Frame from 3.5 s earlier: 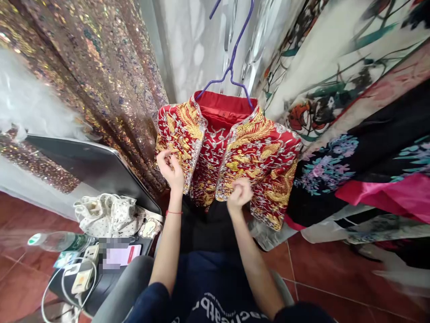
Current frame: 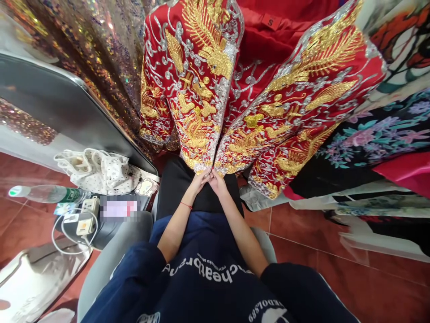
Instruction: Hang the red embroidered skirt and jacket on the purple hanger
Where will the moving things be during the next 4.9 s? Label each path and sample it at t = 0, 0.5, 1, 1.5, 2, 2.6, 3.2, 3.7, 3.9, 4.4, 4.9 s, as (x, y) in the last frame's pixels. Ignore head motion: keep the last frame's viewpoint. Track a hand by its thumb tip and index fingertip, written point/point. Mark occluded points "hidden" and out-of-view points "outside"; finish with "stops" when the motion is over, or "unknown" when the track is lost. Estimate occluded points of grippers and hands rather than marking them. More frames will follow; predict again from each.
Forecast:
right hand: (210, 169)/(213, 174) (209, 170)/(212, 170) (216, 167)/(212, 167) (213, 168)/(214, 173) (216, 166)/(220, 175) (219, 172)/(222, 167) (219, 171)/(227, 164) (217, 171)/(211, 171) (207, 172)/(204, 170) (209, 171)/(207, 179) (210, 175)/(209, 182)

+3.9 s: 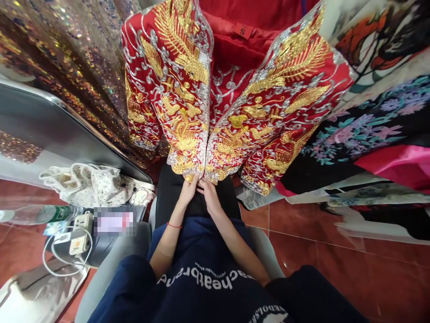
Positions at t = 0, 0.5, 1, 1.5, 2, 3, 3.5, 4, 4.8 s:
red embroidered jacket: (219, 106) (220, 105) (219, 107) (218, 106) (218, 107) (218, 113) (219, 116) (219, 117) (216, 115)
left hand: (200, 174)/(201, 172) (201, 178)/(202, 177) (200, 181)/(202, 177) (198, 180)/(201, 180) (199, 183)/(200, 181) (205, 157)/(206, 156) (209, 157)/(208, 156) (209, 159)/(207, 156) (202, 160)/(201, 160)
right hand: (201, 179)/(197, 176) (202, 177)/(201, 184) (204, 181)/(204, 188) (201, 183)/(198, 189) (202, 175)/(202, 184) (210, 148)/(207, 160) (216, 112)/(208, 125) (223, 90)/(213, 109) (221, 63)/(210, 92)

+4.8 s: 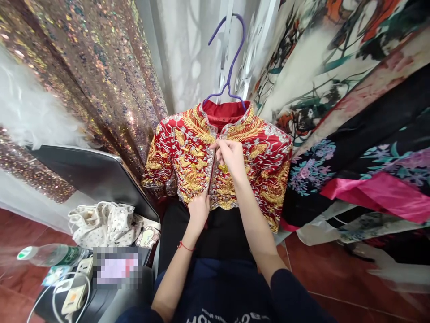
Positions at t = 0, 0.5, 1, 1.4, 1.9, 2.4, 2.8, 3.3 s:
red embroidered jacket: (216, 161) (216, 160) (215, 155) (213, 152) (212, 152) (214, 152) (216, 156) (214, 164)
left hand: (208, 195)/(207, 196) (182, 123)/(175, 115) (178, 110)/(177, 125) (174, 117)/(177, 127) (182, 117)/(180, 127) (202, 109)/(189, 122) (203, 119)/(195, 122) (201, 122)/(195, 122)
right hand: (216, 137)/(211, 150) (252, 119)/(258, 116) (254, 113)/(249, 127) (254, 117)/(246, 128) (253, 118)/(245, 128) (249, 114)/(245, 120) (266, 138)/(257, 138) (218, 145)/(216, 148)

